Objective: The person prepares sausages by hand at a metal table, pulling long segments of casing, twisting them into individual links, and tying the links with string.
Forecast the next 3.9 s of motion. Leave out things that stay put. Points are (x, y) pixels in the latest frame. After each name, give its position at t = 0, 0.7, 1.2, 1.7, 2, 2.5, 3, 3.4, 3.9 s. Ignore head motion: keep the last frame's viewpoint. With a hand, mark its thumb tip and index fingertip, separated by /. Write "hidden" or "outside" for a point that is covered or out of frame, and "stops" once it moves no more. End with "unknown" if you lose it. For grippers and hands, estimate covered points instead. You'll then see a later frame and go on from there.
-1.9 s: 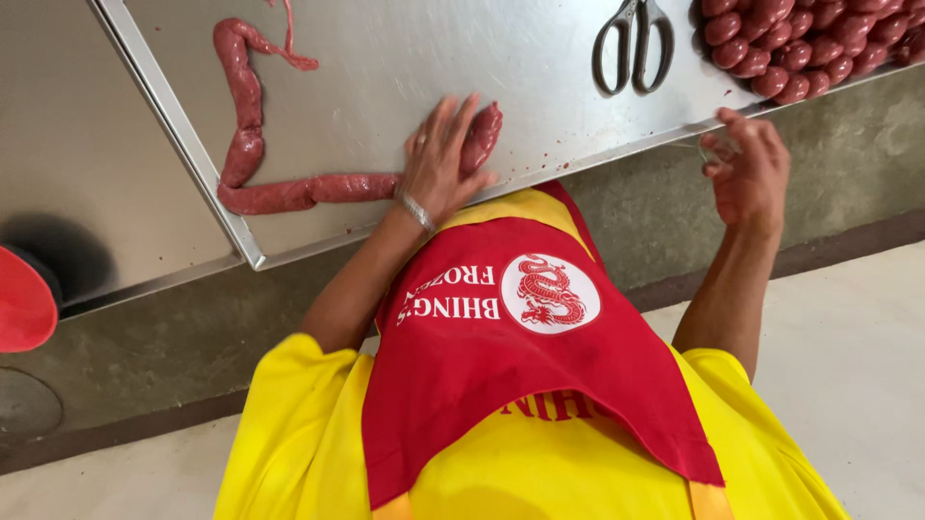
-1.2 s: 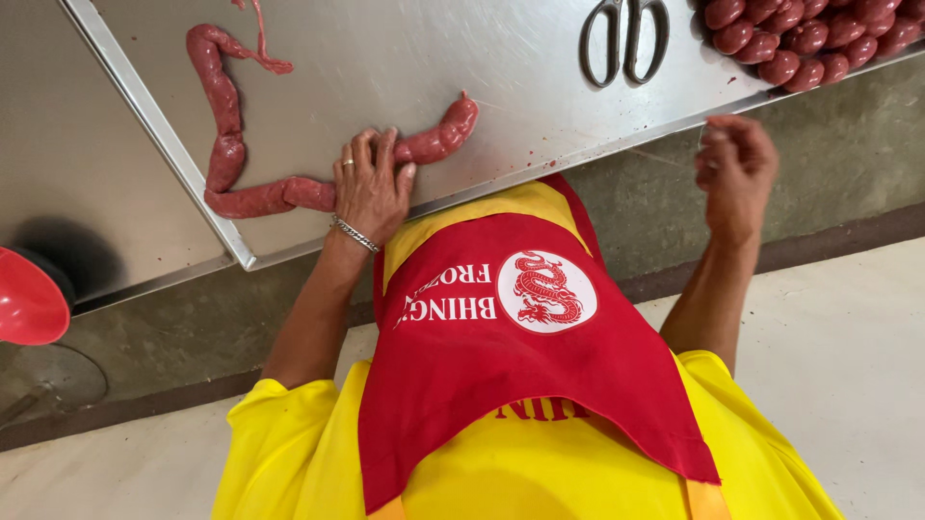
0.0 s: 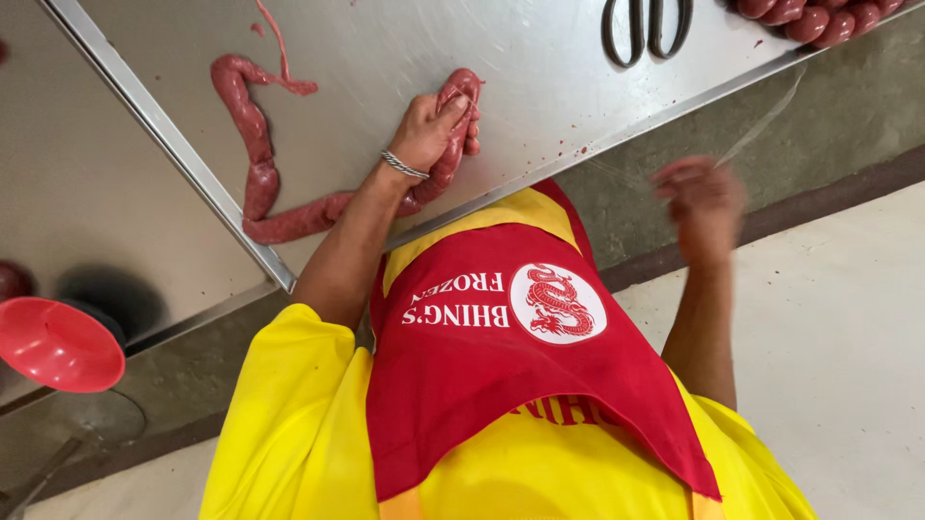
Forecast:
long red sausage strand: (301, 221) (307, 229) (293, 233) (306, 216) (307, 215) (302, 226) (318, 219) (325, 217) (322, 238)
thin white string: (752, 133) (661, 190) (636, 171) (627, 176) (622, 180) (612, 185) (701, 65) (578, 148) (723, 160)
left hand: (465, 96)/(476, 117) (455, 105)/(475, 116) (456, 131)/(462, 93) (442, 107)/(449, 129) (445, 111)/(460, 135) (416, 111)/(434, 125) (443, 113)/(450, 117) (443, 103)/(452, 133) (416, 119)/(436, 136)
right hand: (684, 178)/(677, 173) (627, 215)/(634, 217) (686, 171)/(671, 173) (464, 62)/(415, 24) (543, 170)/(530, 160) (631, 202)/(630, 209) (570, 28)/outside (619, 169)/(612, 165) (629, 210)/(632, 223)

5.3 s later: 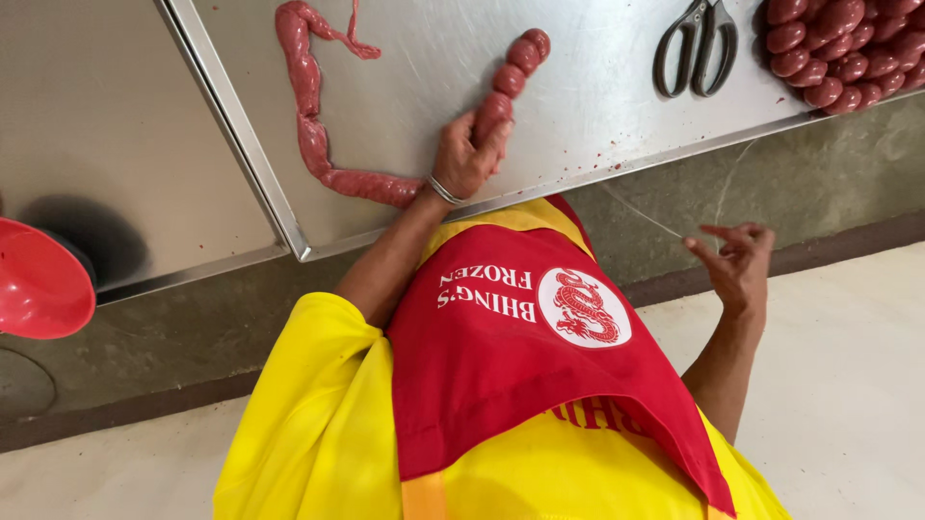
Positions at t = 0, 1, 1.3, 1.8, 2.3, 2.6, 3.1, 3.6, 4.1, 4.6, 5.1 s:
long red sausage strand: (373, 186) (368, 191) (367, 188) (362, 187) (356, 196) (369, 189) (371, 183) (433, 202) (382, 186) (445, 195) (442, 176)
thin white string: (668, 231) (602, 138) (649, 151) (752, 180) (723, 215) (746, 127) (700, 181) (713, 237) (700, 225) (683, 208) (684, 225)
left hand: (508, 125)/(504, 135) (480, 109)/(484, 133) (482, 111)/(485, 133) (478, 112)/(486, 138) (448, 107)/(479, 128) (481, 137)/(480, 136) (474, 111)/(477, 143) (463, 105)/(487, 131) (469, 132)/(470, 155) (475, 130)/(476, 165) (443, 134)/(448, 149)
right hand: (696, 243)/(706, 231) (675, 116)/(654, 86) (521, 54)/(498, 2) (838, 186)/(828, 194) (637, 243)/(638, 251) (649, 93)/(652, 46) (715, 201)/(700, 203) (625, 253)/(626, 260) (489, 103)/(466, 82) (703, 207)/(700, 201) (616, 260)/(615, 269)

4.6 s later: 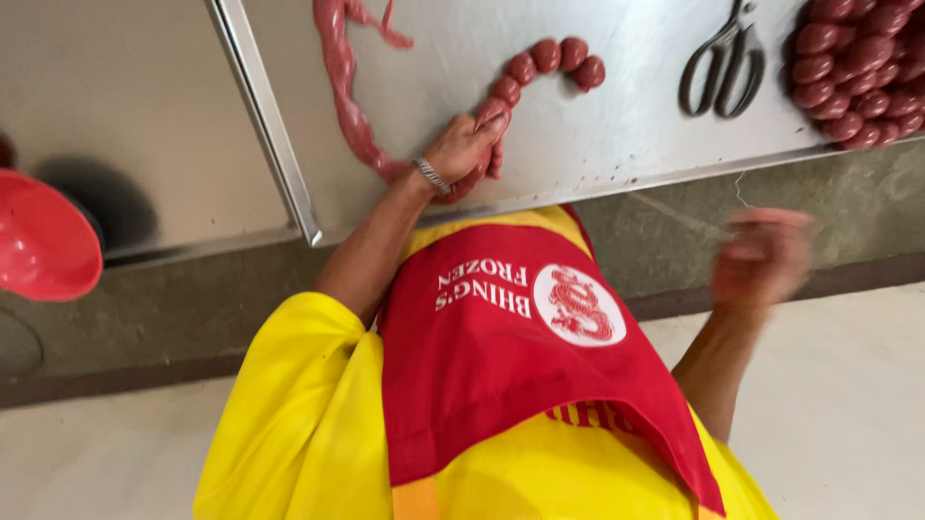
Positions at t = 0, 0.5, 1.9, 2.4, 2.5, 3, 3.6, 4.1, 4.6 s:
long red sausage strand: (462, 185) (462, 165) (483, 167) (498, 177) (495, 177) (499, 155) (514, 142) (505, 138) (490, 158)
thin white string: (701, 224) (694, 244) (673, 279) (604, 164) (612, 166) (679, 185) (663, 198) (741, 239) (718, 283)
left hand: (501, 123)/(497, 158) (469, 123)/(472, 139) (482, 117)/(484, 129) (512, 147)/(521, 160) (510, 149)/(521, 157) (496, 91)/(520, 113) (522, 91)/(529, 109) (493, 93)/(504, 95) (489, 93)/(493, 107)
right hand: (722, 225)/(720, 219) (622, 272)/(620, 281) (675, 294)/(665, 305) (694, 116)/(701, 68) (578, 65)/(589, 14) (565, 218)/(535, 181) (589, 213)/(596, 178) (822, 265)/(823, 258) (653, 262)/(658, 279)

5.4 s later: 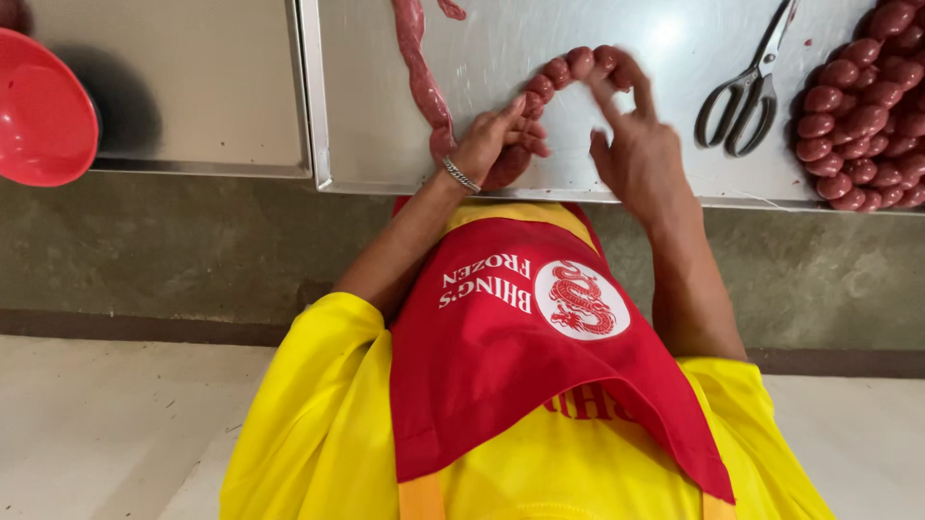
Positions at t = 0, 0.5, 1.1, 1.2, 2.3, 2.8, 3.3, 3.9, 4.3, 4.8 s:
long red sausage strand: (509, 165) (505, 158) (508, 154) (501, 155) (423, 161) (468, 150) (474, 157) (526, 152) (494, 121) (473, 112)
thin white string: (744, 198) (736, 229) (721, 256) (683, 246) hidden hidden hidden (625, 211) (562, 155) (738, 231)
left hand: (520, 107)/(538, 135) (510, 104)/(518, 120) (517, 151)/(502, 121) (497, 177)/(483, 129) (419, 170)/(396, 160) (360, 71)/(356, 52) (460, 165)/(479, 122) (524, 184)/(503, 132) (500, 127)/(489, 142) (484, 116)/(476, 143)
right hand: (584, 149)/(581, 113) (718, 245)/(706, 239) (717, 265)/(710, 272) (737, 260)/(738, 264) (442, 172)/(424, 129) (458, 183)/(495, 155) (480, 163)/(494, 163) (568, 163)/(582, 117) (599, 185)/(586, 186) (661, 198)/(688, 172)

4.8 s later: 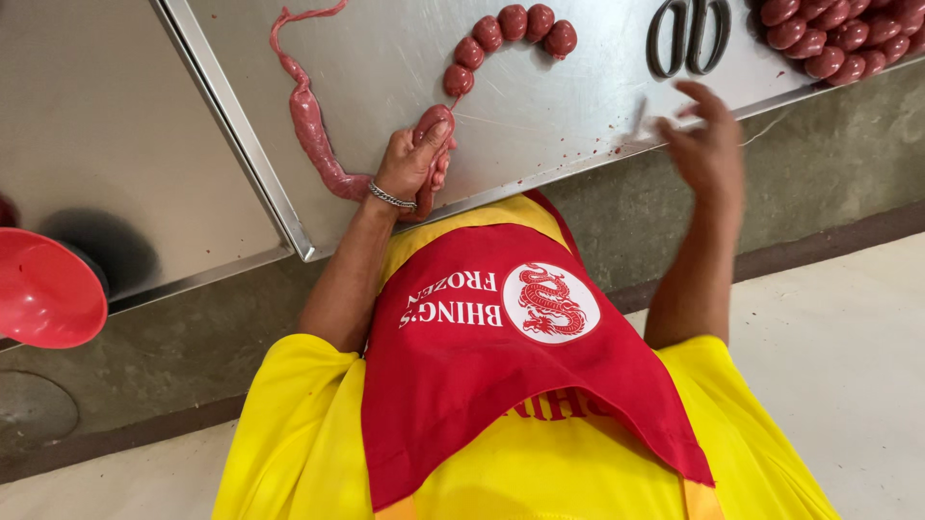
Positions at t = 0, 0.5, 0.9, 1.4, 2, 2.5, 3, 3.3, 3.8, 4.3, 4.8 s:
long red sausage strand: (435, 123) (458, 110) (464, 111) (471, 100) (460, 115) (435, 108) (442, 112) (448, 106) (420, 106) (415, 102) (436, 91)
thin white string: (759, 133) (746, 96) (718, 125) (648, 170) (713, 197) (726, 167) (747, 116) (692, 210) (763, 128) (640, 186) (709, 217)
left hand: (445, 123)/(449, 149) (466, 116)/(475, 132) (469, 111)/(479, 141) (479, 107)/(480, 140) (441, 104)/(458, 126) (440, 120)/(450, 123) (434, 124)/(450, 138) (433, 127)/(446, 141) (407, 144)/(415, 115) (410, 119)/(425, 151) (414, 123)/(431, 138)
right hand: (660, 129)/(681, 91) (530, 11)/(536, 12) (578, 198)/(571, 192) (573, 219)/(582, 226) (616, 240)/(620, 251) (638, 48)/outside (604, 203)/(601, 206) (617, 264)/(614, 256) (723, 147)/(704, 167) (465, 180)/(452, 166) (647, 268)/(645, 270)

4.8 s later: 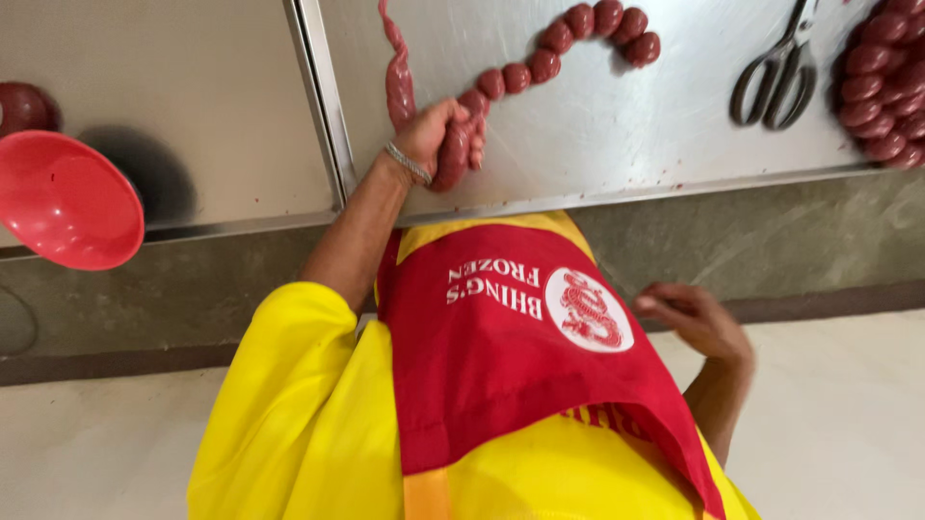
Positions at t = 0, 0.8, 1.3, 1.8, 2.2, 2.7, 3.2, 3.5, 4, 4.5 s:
long red sausage strand: (493, 84) (522, 111) (498, 86) (500, 80) (511, 63) (523, 69) (502, 79) (513, 74) (532, 72) (528, 58)
thin white string: (715, 260) hidden hidden (620, 149) (682, 234) (715, 174) (808, 174) (870, 180) (713, 229) outside
left hand: (464, 110)/(476, 128) (497, 167)/(477, 160) (490, 124)/(498, 127) (490, 113)/(497, 143) (488, 110)/(498, 119) (514, 126)/(503, 125) (491, 111)/(503, 119) (507, 107)/(511, 145) (478, 97)/(495, 120) (500, 135)/(479, 133)
right hand: (652, 297)/(649, 299) (647, 128)/(687, 83) outside (686, 176)/(670, 170) (712, 275)/(705, 281) (757, 125)/(757, 102) (530, 188)/(499, 140) (818, 181)/(812, 184) (654, 271)/(657, 282) (701, 98)/(745, 43)

